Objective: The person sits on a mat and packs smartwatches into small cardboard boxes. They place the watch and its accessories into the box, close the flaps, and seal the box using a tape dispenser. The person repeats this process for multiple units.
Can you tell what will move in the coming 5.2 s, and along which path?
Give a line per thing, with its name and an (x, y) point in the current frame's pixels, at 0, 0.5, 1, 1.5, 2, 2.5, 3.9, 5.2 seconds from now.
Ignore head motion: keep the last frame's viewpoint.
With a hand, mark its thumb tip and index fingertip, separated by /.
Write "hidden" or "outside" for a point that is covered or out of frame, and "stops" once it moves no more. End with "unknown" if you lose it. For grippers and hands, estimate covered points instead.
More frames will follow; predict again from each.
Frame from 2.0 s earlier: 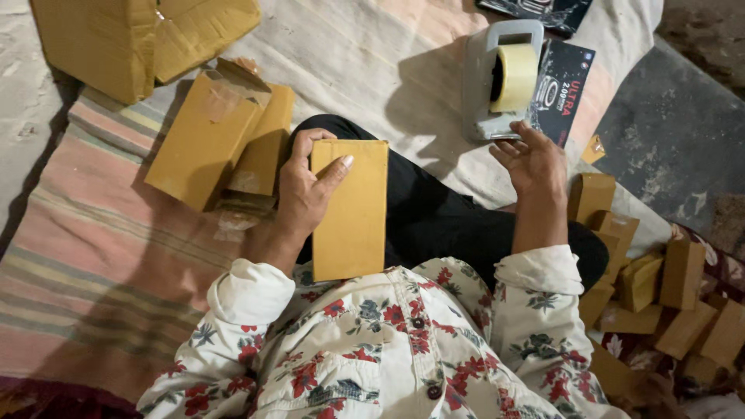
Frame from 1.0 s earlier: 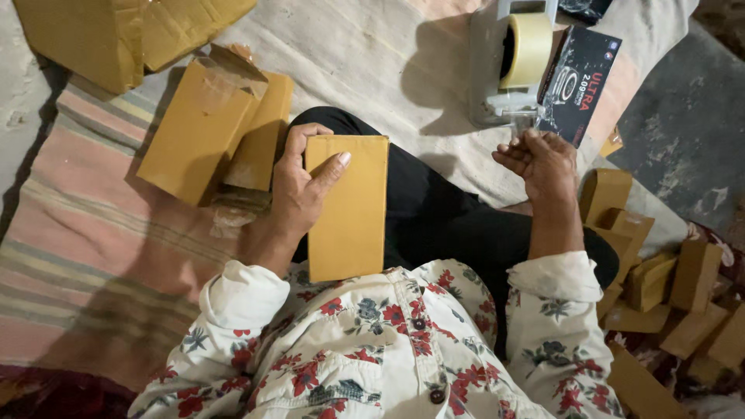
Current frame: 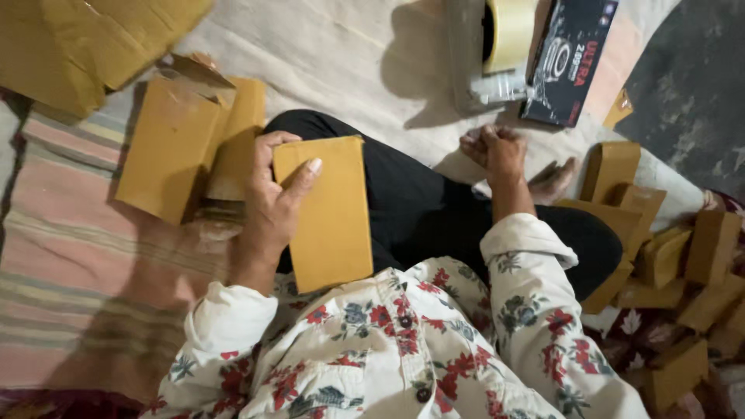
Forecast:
small brown cardboard box: (326, 213) (332, 212) (333, 224) (314, 234) (297, 236) (301, 224) (318, 177) (375, 30)
strip of clear tape: (492, 139) (450, 196) (347, 220) (319, 227) (305, 236) hidden hidden hidden
left hand: (317, 159)/(297, 137) (342, 231)/(301, 238) (342, 255)/(309, 261) (319, 280)/(276, 214) (307, 292)/(299, 249) (310, 288)/(281, 229) (255, 161)/(243, 157) outside
right hand: (489, 124)/(489, 127) (479, 195)/(462, 220) (369, 216)/(370, 231) (340, 238)/(347, 239) (322, 249)/(327, 245) (324, 232)/(333, 227) (362, 132)/(368, 138) (369, 8)/outside

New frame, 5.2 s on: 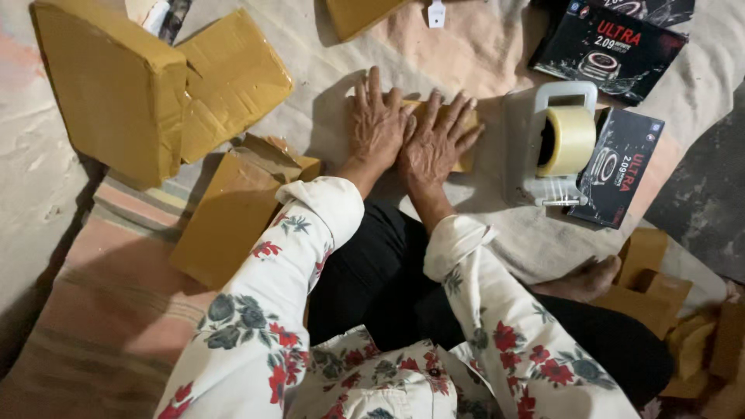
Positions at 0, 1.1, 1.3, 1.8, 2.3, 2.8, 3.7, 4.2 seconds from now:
small brown cardboard box: (413, 135) (401, 131) (406, 136) (405, 121) (397, 131) (391, 144) (358, 315) (366, 333)
left hand: (411, 106)/(396, 89) (383, 131)/(359, 84) (380, 110)/(377, 80) (417, 109)/(413, 87) (397, 127)/(380, 93) (374, 176)/(377, 99) (319, 324)/(274, 287) (341, 321)/(306, 292)
right hand: (410, 116)/(436, 90) (416, 150)/(452, 115) (379, 128)/(402, 88) (416, 106)/(441, 77) (406, 137)/(435, 97) (377, 183)/(397, 100) (413, 280)/(420, 255) (360, 313)/(371, 281)

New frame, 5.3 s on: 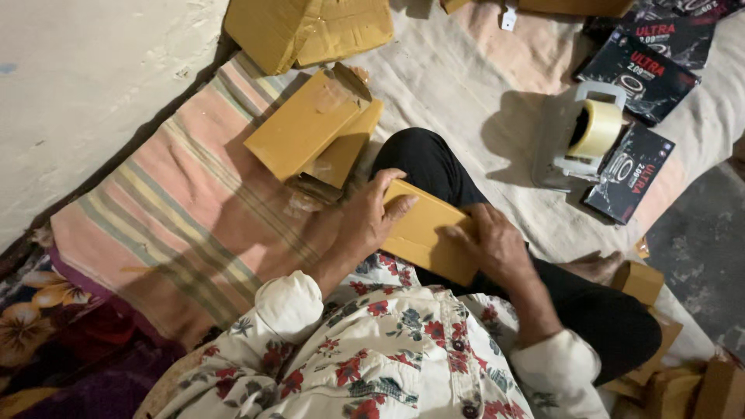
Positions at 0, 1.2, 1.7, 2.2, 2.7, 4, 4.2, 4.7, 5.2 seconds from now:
black smartwatch box lid: (630, 173) (630, 173) (637, 173) (573, 112) (485, 74) (452, 77) (448, 82) (439, 93) (421, 83)
white smartwatch box tray: hidden hidden hidden hidden (476, 81) (490, 108) (489, 109) (528, 106) (543, 98)
smartwatch body: hidden hidden hidden hidden hidden (504, 73) (502, 75) (512, 79) (523, 84)
white charging cable: hidden hidden hidden hidden hidden (472, 116) (471, 117) (485, 118) (501, 119)
left hand: (415, 200)/(401, 171) (421, 202)/(422, 196) (423, 199)/(425, 194) (481, 151)/(474, 130) (483, 101)/(469, 99) (444, 83)/(426, 57) (457, 81)/(442, 60) (461, 124)/(463, 78) (487, 83)/(457, 64)
right hand: (449, 230)/(467, 214) (648, 263)/(630, 264) (608, 197)/(636, 205) (562, 151)/(573, 151) (477, 139)/(474, 121) (499, 150)/(492, 142) (501, 148)/(491, 147) (495, 146)/(518, 137) (510, 141)/(546, 122)

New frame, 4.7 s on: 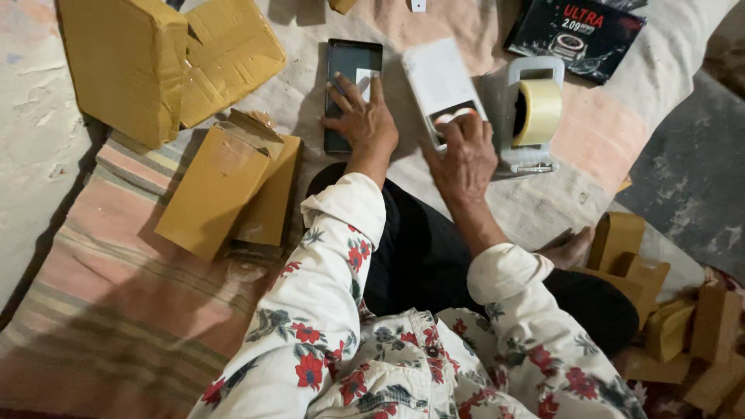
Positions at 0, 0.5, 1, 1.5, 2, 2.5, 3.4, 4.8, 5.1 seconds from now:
black smartwatch box lid: (353, 95) (334, 94) stops
white smartwatch box tray: (445, 93) (455, 84) (370, 191) (378, 183) (386, 188) stops
smartwatch body: (423, 64) (434, 67) (434, 67) (432, 71) (458, 127) (470, 155) (477, 168) (485, 133) (486, 156)
white charging cable: (406, 116) (422, 118) (439, 120) stops
left hand: (385, 122)/(374, 72) (394, 79)/(360, 62) (348, 169)/(352, 151) (354, 163)/(354, 146) (362, 169)/(362, 155) stops
right hand: (423, 142)/(443, 129) (432, 141)/(468, 105) (451, 104)/(447, 113) (429, 80)/(446, 69) (493, 123)/(463, 113) (537, 151)/(476, 138) (510, 146)/(460, 135) (563, 150)/(489, 101) (564, 175)/(488, 122)

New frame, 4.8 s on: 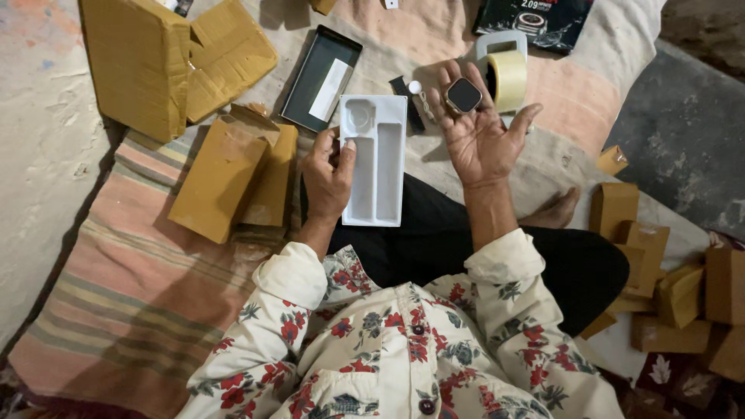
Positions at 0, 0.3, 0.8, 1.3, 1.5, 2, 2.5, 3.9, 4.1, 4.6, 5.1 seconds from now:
smartwatch body: (463, 95) (466, 117) (461, 127) (465, 135) (466, 131) (467, 110) (475, 89) (479, 113) (469, 119) (469, 105) (378, 109)
left hand: (350, 143)/(349, 133) (353, 142)/(352, 135) (354, 142)/(354, 134) (355, 143)/(354, 132) (352, 145)/(351, 136) (353, 154)/(351, 147) (351, 155)/(348, 147) (352, 155)/(347, 146) (352, 155)/(348, 146) (353, 152)/(349, 140) (343, 137)/(338, 119)
right hand: (545, 107)/(469, 67) (548, 132)/(469, 87) (545, 139)/(463, 101) (548, 133)/(460, 107) (547, 123)/(457, 108) (541, 99)/(457, 102) (472, 116)/(469, 91) (487, 121)/(467, 130) (472, 123)/(455, 133) (473, 112)/(458, 95) (386, 110)/(395, 104)

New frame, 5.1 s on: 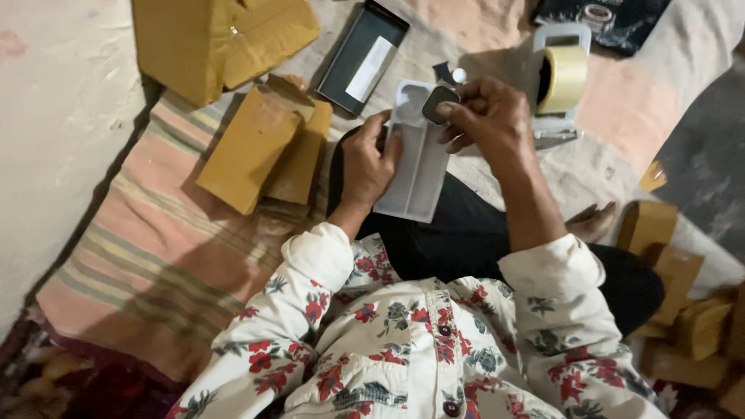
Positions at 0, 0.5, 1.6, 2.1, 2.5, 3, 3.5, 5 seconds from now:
white smartwatch box tray: (416, 151) (417, 153) (417, 131) (413, 129) (415, 137) (419, 134) (409, 128) (417, 124)
smartwatch body: (440, 105) (417, 104) (399, 88) (398, 85) (400, 91) (400, 89) (388, 87) (399, 80)
white charging cable: (460, 79) hidden (478, 77) (504, 100) (504, 134) (414, 150) (395, 142) (402, 155)
long black watch strap: (445, 74) (445, 74) (445, 74) (445, 74) (445, 74) (445, 74) (445, 74) (436, 141)
left hand: (397, 129)/(393, 111) (402, 134)/(396, 114) (391, 119)/(387, 104) (391, 118)/(385, 100) (392, 122)/(387, 106) (391, 119)/(385, 107) (381, 118)/(380, 107) (391, 112)/(386, 99)
right hand: (447, 106)/(456, 100) (418, 106)/(444, 85) (480, 95)/(488, 89) (509, 127)/(493, 116) (507, 158)/(493, 138) (424, 170)/(433, 160) (426, 148)/(434, 150) (436, 178)/(456, 169)

